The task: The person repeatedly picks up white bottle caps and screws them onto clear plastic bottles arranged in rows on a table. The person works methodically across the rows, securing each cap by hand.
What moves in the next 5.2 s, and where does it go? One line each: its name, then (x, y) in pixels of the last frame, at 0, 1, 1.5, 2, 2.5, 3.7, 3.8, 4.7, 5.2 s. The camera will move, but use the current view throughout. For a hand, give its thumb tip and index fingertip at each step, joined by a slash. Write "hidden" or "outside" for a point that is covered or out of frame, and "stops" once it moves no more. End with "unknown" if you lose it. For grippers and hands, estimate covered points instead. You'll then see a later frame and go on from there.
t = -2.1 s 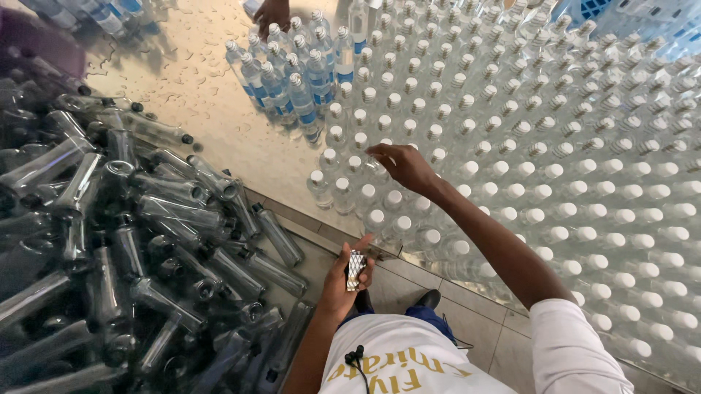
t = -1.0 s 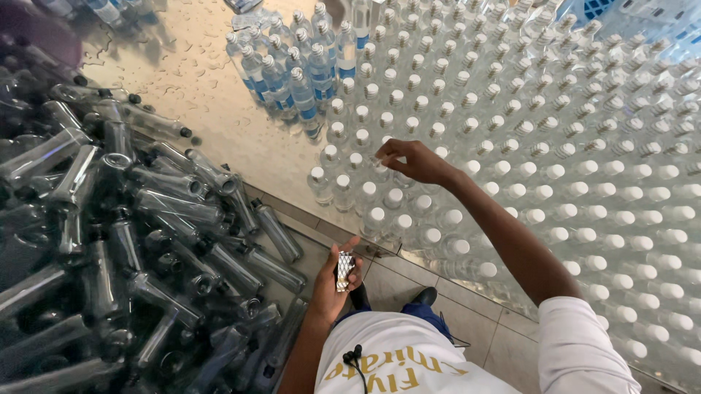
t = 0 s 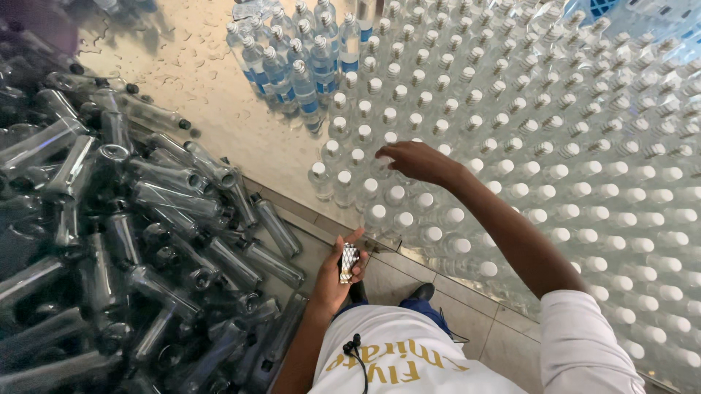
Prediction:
stack of patterned cap seals: (348, 263) (346, 264) (342, 265) (326, 271) (272, 287) (317, 267) (326, 268) (353, 263) (336, 265)
clear printed cap seal: hidden hidden hidden hidden hidden hidden hidden (373, 235) (368, 178)
left hand: (337, 238)/(361, 231) (336, 238)/(359, 231) (330, 242)/(354, 233) (313, 250)/(336, 238) (252, 269)/(275, 249) (306, 243)/(326, 232) (316, 238)/(341, 231) (344, 239)/(368, 237) (324, 241)/(352, 235)
right hand: (389, 168)/(377, 156) (386, 172)/(379, 159) (394, 163)/(377, 160) (377, 185)/(361, 174) (333, 241)/(323, 214) (325, 257)/(320, 239) (328, 266)/(324, 245) (371, 237)/(361, 226) (365, 178)/(360, 172)

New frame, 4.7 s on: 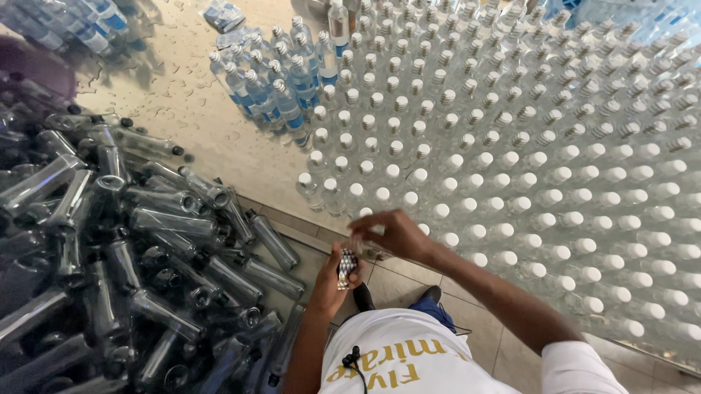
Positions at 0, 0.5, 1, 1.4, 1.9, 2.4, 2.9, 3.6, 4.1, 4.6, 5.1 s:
stack of patterned cap seals: (346, 268) (329, 272) (332, 268) (332, 271) (350, 269) (362, 260) (345, 267) (354, 266) (356, 269) (354, 268) (364, 271)
clear printed cap seal: (358, 238) (350, 184) (357, 189) stops
clear printed cap seal: hidden hidden hidden hidden hidden (369, 232) (388, 168) stops
left hand: (335, 245)/(359, 241) (315, 249)/(342, 241) (318, 244)/(347, 238) (319, 246)/(346, 240) (339, 242)/(363, 240) (353, 235)/(380, 233) (332, 241)/(361, 236) (345, 241)/(371, 236) (349, 243)/(374, 239) (345, 241)/(371, 240) (356, 242)/(382, 243)
right hand: (358, 239)/(346, 230) (349, 184)/(343, 179) (363, 199)/(354, 187) (359, 200)/(351, 184) (355, 257)/(346, 241) (378, 235)/(364, 227) (391, 161)/(383, 157) (394, 169)/(386, 168) (397, 175)/(393, 172) (398, 182)/(386, 167) (371, 268)/(366, 243)

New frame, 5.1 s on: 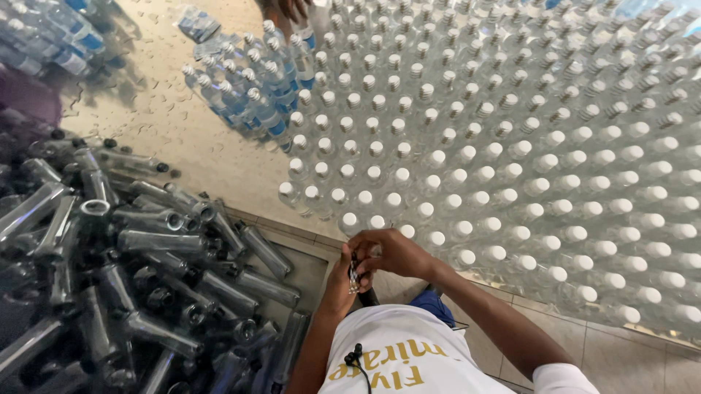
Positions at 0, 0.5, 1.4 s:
clear printed cap seal: hidden (350, 232) (365, 197)
left hand: (344, 247)/(371, 245) (338, 245)/(369, 246) (326, 248)/(359, 242)
right hand: (357, 273)/(352, 248) (361, 238)/(347, 222) (369, 198)/(367, 196)

